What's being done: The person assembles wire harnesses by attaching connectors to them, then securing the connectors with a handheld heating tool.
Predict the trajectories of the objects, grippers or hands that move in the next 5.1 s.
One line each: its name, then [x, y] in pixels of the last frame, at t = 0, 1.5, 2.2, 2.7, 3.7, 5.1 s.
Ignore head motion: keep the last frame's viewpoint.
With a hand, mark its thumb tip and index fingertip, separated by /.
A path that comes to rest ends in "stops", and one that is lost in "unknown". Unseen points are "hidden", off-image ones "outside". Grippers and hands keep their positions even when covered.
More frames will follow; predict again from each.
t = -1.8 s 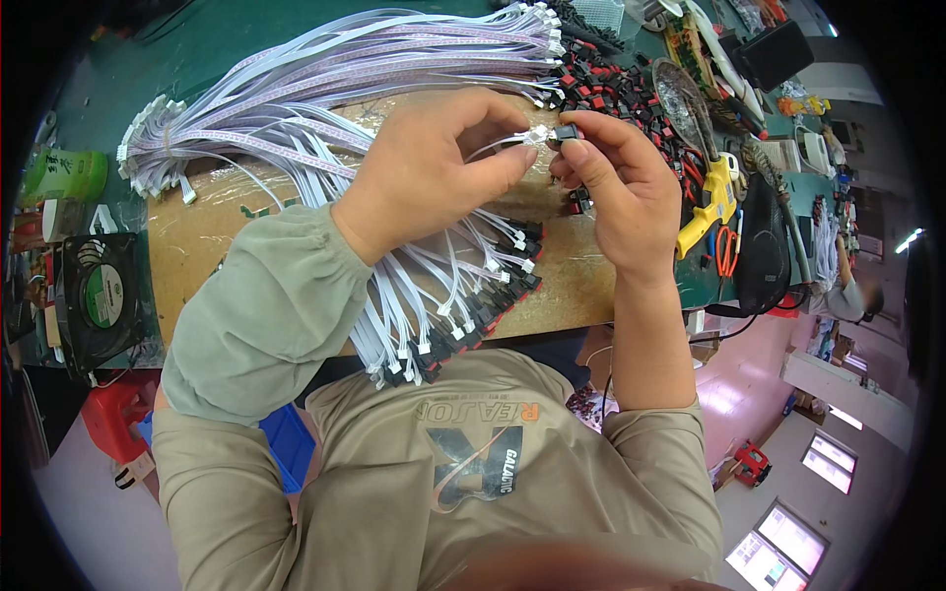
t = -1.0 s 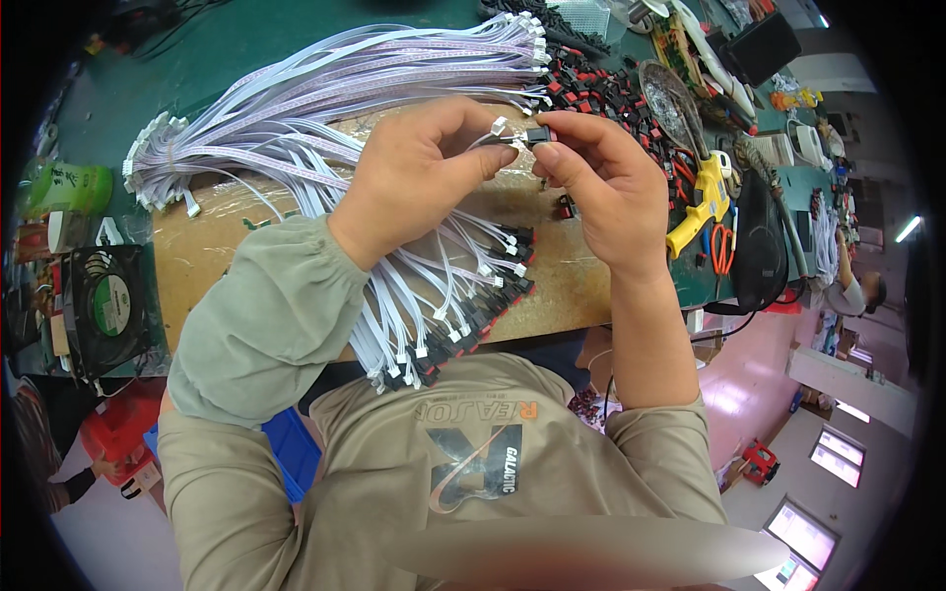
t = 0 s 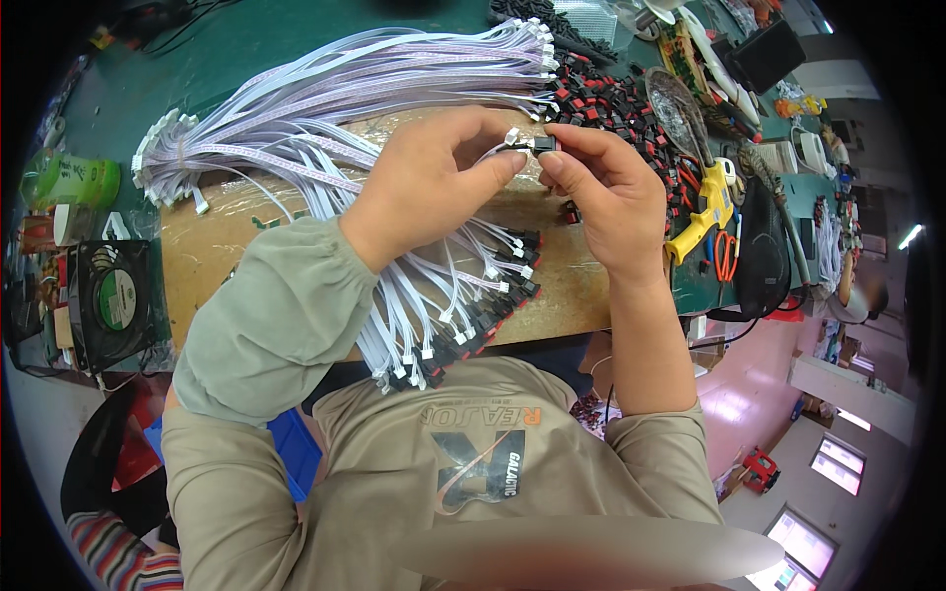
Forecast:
black and red rocker switch: [544, 145] [541, 153] [538, 251] [544, 227] stops
white ribbon cable: [495, 149] [498, 153] [486, 216] [492, 194] stops
white ribbon cable: hidden hidden hidden [507, 97] [516, 142] [511, 104]
left hand: [518, 166]/[513, 142] [510, 169]/[509, 153] [502, 132]/[500, 114] [502, 109]/[490, 101] [512, 162]/[508, 152] [508, 120]/[503, 114]
right hand: [551, 162]/[550, 134] [549, 174]/[548, 146] [558, 260]/[558, 239] [578, 189]/[577, 172] [541, 133]/[536, 120] [569, 27]/[566, 19]

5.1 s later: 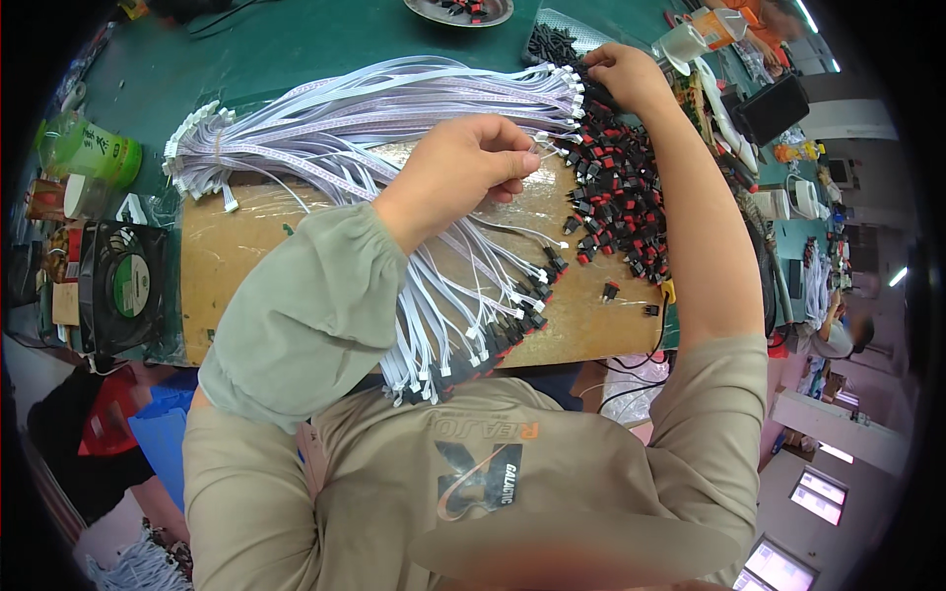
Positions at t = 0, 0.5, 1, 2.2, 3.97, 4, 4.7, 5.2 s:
black and red rocker switch: hidden hidden hidden hidden [580, 176] [580, 174] [569, 159] [565, 161]
black heat-shrink sleeves: hidden [624, 81] [555, 128] [547, 143] hidden hidden hidden hidden
right hand: [590, 71]/[588, 63] [622, 70]/[616, 61] [572, 132]/[566, 123] [577, 145]/[563, 132] [595, 178]/[581, 164] [596, 176]/[581, 161] [584, 157]/[563, 148] [582, 156]/[562, 154]

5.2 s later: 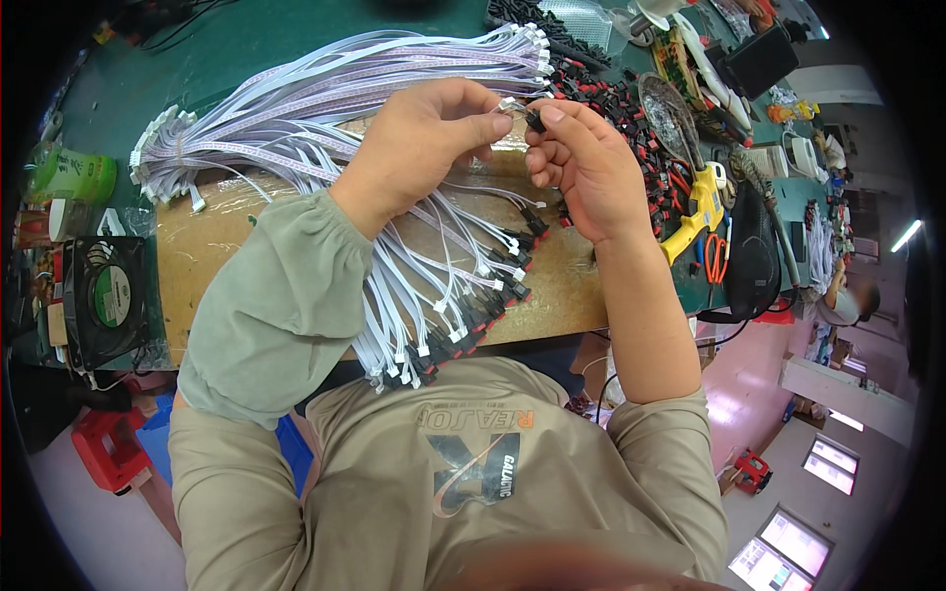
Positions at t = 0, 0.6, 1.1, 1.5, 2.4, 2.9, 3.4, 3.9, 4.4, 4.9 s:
yellow soldering gun: [708, 195] [708, 195] [708, 195] [708, 195] [706, 196] [745, 200] [633, 240] [628, 236] [633, 240] [630, 246]
black and red rocker switch: [537, 120] [525, 119] [511, 127] [511, 118] [508, 111] [502, 108] stops
white ribbon cable: [508, 108] [499, 110] [492, 115] [479, 124] [456, 140] [450, 147] stops
left hand: [509, 126]/[502, 118] [503, 120]/[497, 122] [496, 129]/[494, 128] [487, 127]/[478, 132] [481, 114]/[476, 123] [478, 108]/[470, 118] [479, 105]/[476, 113] stops
right hand: [554, 111]/[533, 112] [532, 116]/[530, 111] [524, 122]/[524, 113] [569, 132]/[572, 110] [681, 213]/[686, 246] [699, 235]/[719, 216] [587, 302]/[595, 231] [583, 291]/[592, 239] [589, 296]/[597, 229] [589, 297]/[598, 235]

